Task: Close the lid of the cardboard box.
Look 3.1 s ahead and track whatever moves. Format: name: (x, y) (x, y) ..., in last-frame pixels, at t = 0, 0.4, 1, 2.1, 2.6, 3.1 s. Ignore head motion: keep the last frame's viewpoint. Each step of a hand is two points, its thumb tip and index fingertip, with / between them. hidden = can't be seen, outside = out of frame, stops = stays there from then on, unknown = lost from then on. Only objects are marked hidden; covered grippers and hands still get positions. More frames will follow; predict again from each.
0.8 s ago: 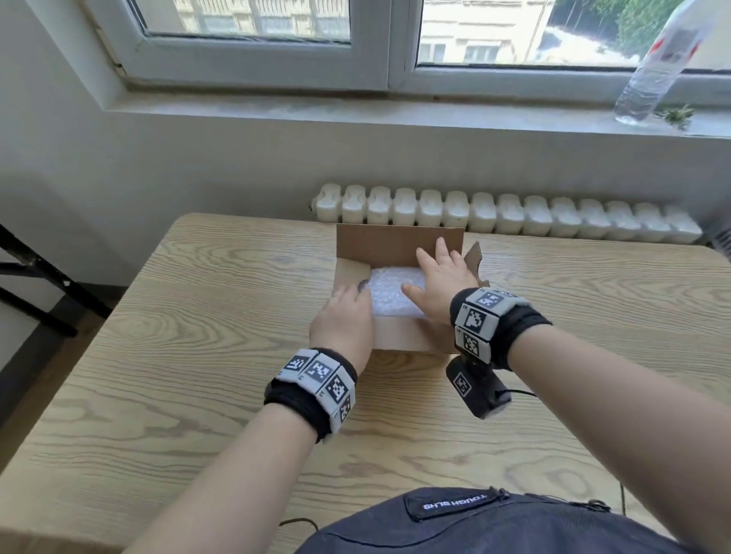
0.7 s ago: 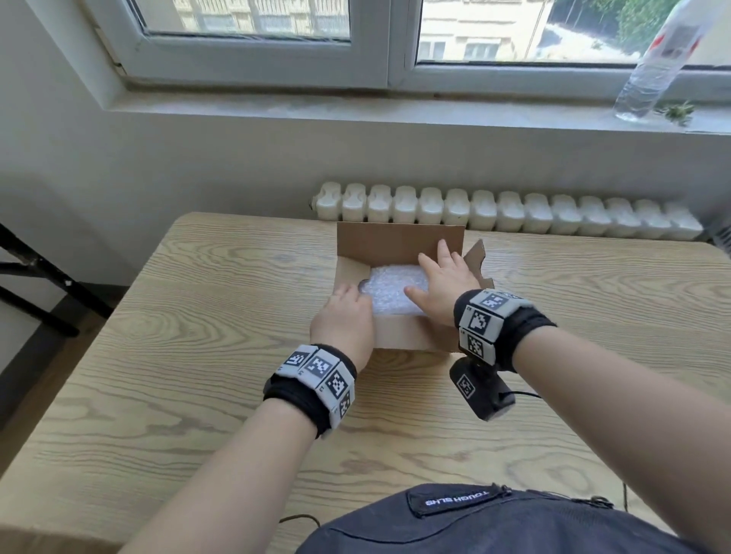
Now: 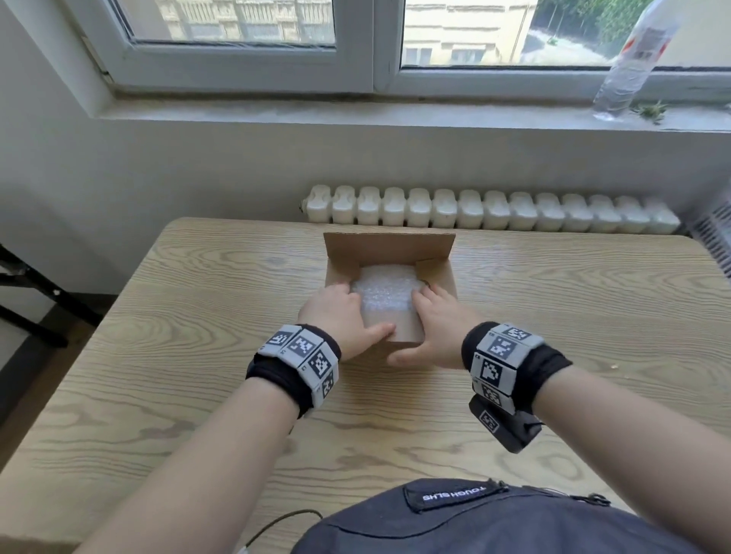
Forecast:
brown cardboard box: (389, 295) (388, 294) (390, 294) (393, 283) (403, 255) (403, 253)
left hand: (393, 322)/(356, 300) (354, 299)/(353, 264) (376, 308)/(367, 302) (394, 297)/(378, 257) (402, 267)/(387, 231) (403, 266)/(387, 230)
right hand: (388, 356)/(414, 292) (420, 297)/(423, 280) (417, 297)/(425, 219) (404, 296)/(412, 259) (413, 268)/(424, 231) (413, 265)/(425, 229)

